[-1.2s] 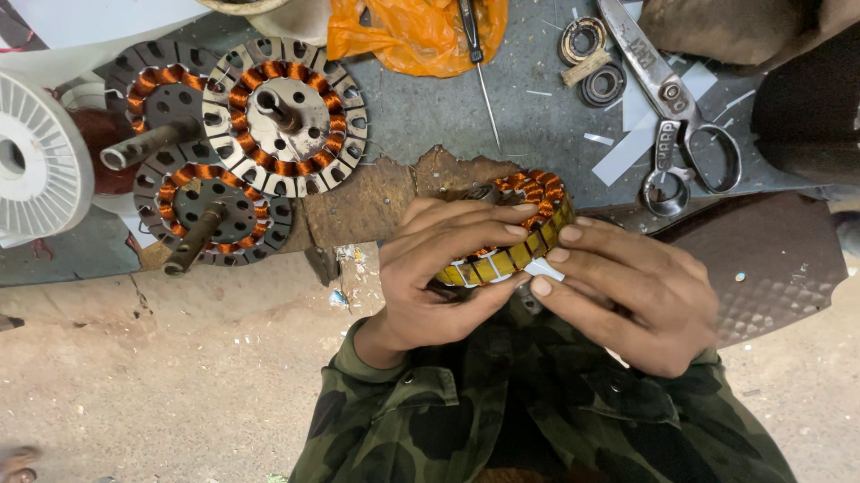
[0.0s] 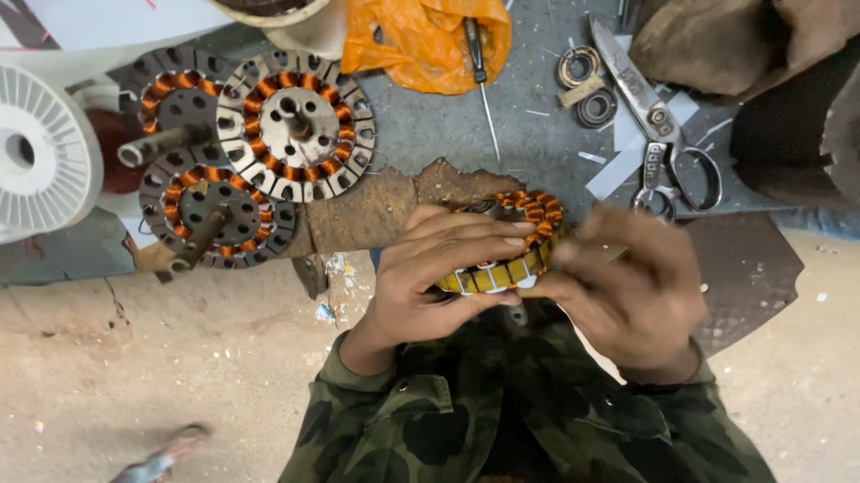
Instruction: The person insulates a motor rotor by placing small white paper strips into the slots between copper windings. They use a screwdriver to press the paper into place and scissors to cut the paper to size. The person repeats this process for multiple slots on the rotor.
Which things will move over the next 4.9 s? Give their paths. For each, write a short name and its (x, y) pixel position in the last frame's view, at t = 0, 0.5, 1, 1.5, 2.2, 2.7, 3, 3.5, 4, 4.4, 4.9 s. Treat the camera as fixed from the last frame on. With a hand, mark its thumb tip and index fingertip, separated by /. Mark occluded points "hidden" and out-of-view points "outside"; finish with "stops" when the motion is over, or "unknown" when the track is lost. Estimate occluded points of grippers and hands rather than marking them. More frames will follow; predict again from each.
copper-wound rotor with yellow rim: (500, 246) (498, 250) (479, 226) (468, 237) (482, 159) stops
large metal scissors: (657, 123) (657, 123) (657, 123) (657, 123) (661, 137) (706, 170) (675, 270) (569, 298) (599, 290) (598, 282) (608, 273)
long white paper strip: (634, 153) (634, 153) (634, 153) (634, 153) (634, 153) (636, 185) (618, 198) (676, 198) (693, 223) (694, 221) (693, 188)
small white paper insert: (525, 280) (517, 249) (487, 258) hidden hidden hidden hidden hidden hidden hidden hidden
left hand: (519, 307)/(513, 240) (535, 321)/(498, 251) (495, 272)/(465, 193) (488, 268)/(480, 222) (434, 152)/(413, 112) (577, 256)/(607, 224) (581, 249)/(603, 236) (587, 237)/(589, 204) (618, 235)/(618, 194) (621, 230)/(622, 183) (639, 225)/(642, 175)
right hand: (529, 298)/(552, 247) (526, 298)/(537, 244) (543, 222)/(547, 226) (512, 249)/(512, 249) (666, 221)/(683, 175) (705, 254)/(748, 188) (640, 289)/(708, 252) (537, 326)/(577, 278) (575, 356)/(587, 256) (561, 321)/(583, 257) (573, 307)/(586, 266)

